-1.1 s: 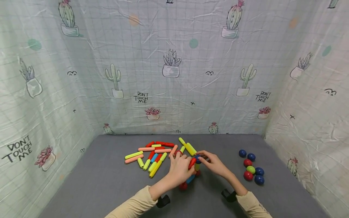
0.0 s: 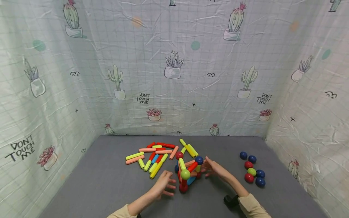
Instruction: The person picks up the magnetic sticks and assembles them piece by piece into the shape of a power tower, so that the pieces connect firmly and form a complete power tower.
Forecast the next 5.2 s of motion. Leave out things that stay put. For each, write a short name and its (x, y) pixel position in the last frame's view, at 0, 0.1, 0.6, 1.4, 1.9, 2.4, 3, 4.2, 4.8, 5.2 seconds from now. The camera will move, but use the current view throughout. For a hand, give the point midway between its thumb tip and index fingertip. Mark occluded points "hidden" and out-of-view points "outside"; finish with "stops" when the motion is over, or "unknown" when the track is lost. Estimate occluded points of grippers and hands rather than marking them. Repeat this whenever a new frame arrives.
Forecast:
short red magnetic stick: (193, 167) (193, 167) (192, 168) (184, 165) stops
short lime magnetic stick: (141, 163) (141, 163) (141, 163) (141, 163) hidden hidden (164, 158) (192, 160) stops
left hand: (172, 175) (173, 180) (171, 177) (162, 159) (144, 162) (143, 161) (172, 157) (193, 160) (193, 153) (193, 154)
right hand: (202, 162) (201, 164) (202, 167) (198, 169) (197, 161) (192, 168) stops

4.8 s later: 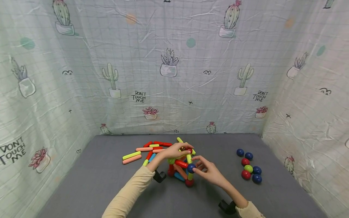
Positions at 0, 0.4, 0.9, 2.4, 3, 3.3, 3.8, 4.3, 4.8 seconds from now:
short lime magnetic stick: (145, 163) (145, 163) (145, 163) (145, 163) (148, 158) (150, 156) (152, 153) (172, 151) (172, 152)
left hand: (191, 151) (190, 152) (174, 145) (131, 160) (144, 166) (142, 166) (153, 156) (173, 151) (159, 154)

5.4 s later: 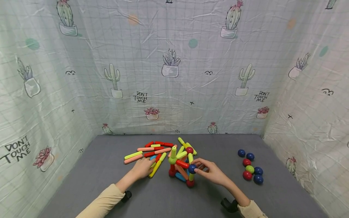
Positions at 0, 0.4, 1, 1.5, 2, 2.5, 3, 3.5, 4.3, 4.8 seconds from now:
short lime magnetic stick: hidden hidden (156, 152) (188, 140) (190, 145) stops
short blue magnetic stick: (153, 157) (153, 157) (153, 157) (153, 157) (153, 157) (153, 157) (152, 159) (152, 154) (194, 159) (195, 159)
left hand: (153, 166) (153, 166) (160, 152) (187, 139) (190, 143) (160, 148) (150, 162) (152, 157) (194, 161) (194, 161)
right hand: (192, 168) (192, 168) (192, 168) (192, 168) (192, 168) (192, 168) (193, 168) (193, 168) (194, 168) (200, 165)

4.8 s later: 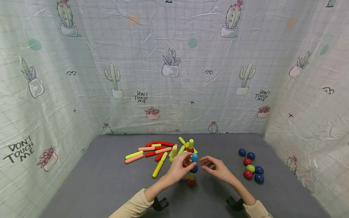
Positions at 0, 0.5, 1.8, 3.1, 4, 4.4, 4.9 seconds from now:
dark blue magnetic ball: (242, 153) hidden (223, 140) (175, 143) stops
dark blue magnetic ball: (251, 156) (251, 156) (251, 156) (251, 156) (249, 155) (247, 151) (215, 137)
left hand: (194, 160) (175, 149) (176, 149) (175, 153) stops
right hand: (200, 165) (227, 150) (220, 142) (186, 138) (247, 154) (243, 151) (212, 138)

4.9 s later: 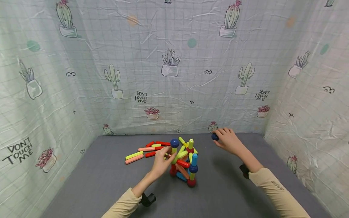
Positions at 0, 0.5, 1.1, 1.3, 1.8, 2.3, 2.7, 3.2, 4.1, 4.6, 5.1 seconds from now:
dark blue magnetic ball: (215, 136) (193, 137) stops
dark blue magnetic ball: (259, 170) (259, 170) (259, 169) (259, 169) (259, 169) (255, 162) (226, 151) (196, 150) (196, 153) stops
long yellow magnetic stick: hidden hidden hidden hidden hidden hidden hidden hidden (161, 163) (156, 162) (164, 150)
left hand: (175, 153) (175, 154) (175, 153) (175, 153) (175, 154) (175, 154) (175, 153) (175, 153) (159, 166) (158, 164) (164, 151)
right hand: (212, 138) (189, 139) (216, 142) (236, 151) (255, 167) (252, 162) (223, 151) (195, 152) stops

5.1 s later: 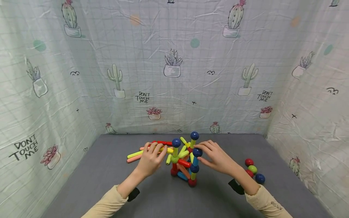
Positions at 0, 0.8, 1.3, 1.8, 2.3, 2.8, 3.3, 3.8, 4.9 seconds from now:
long yellow magnetic stick: (165, 150) (184, 153) (186, 156) stops
long salmon-pink magnetic stick: (135, 159) (135, 159) (135, 159) (137, 158) (139, 157) (148, 147) (175, 136) (183, 143) (186, 147)
left hand: (165, 151) (188, 158) (185, 157) (149, 140) (137, 158) (146, 153) (173, 138) (180, 144) (184, 146)
right hand: (195, 155) (196, 156) (196, 156) (196, 157) (196, 155) (196, 156) (196, 156) (197, 156) (202, 139)

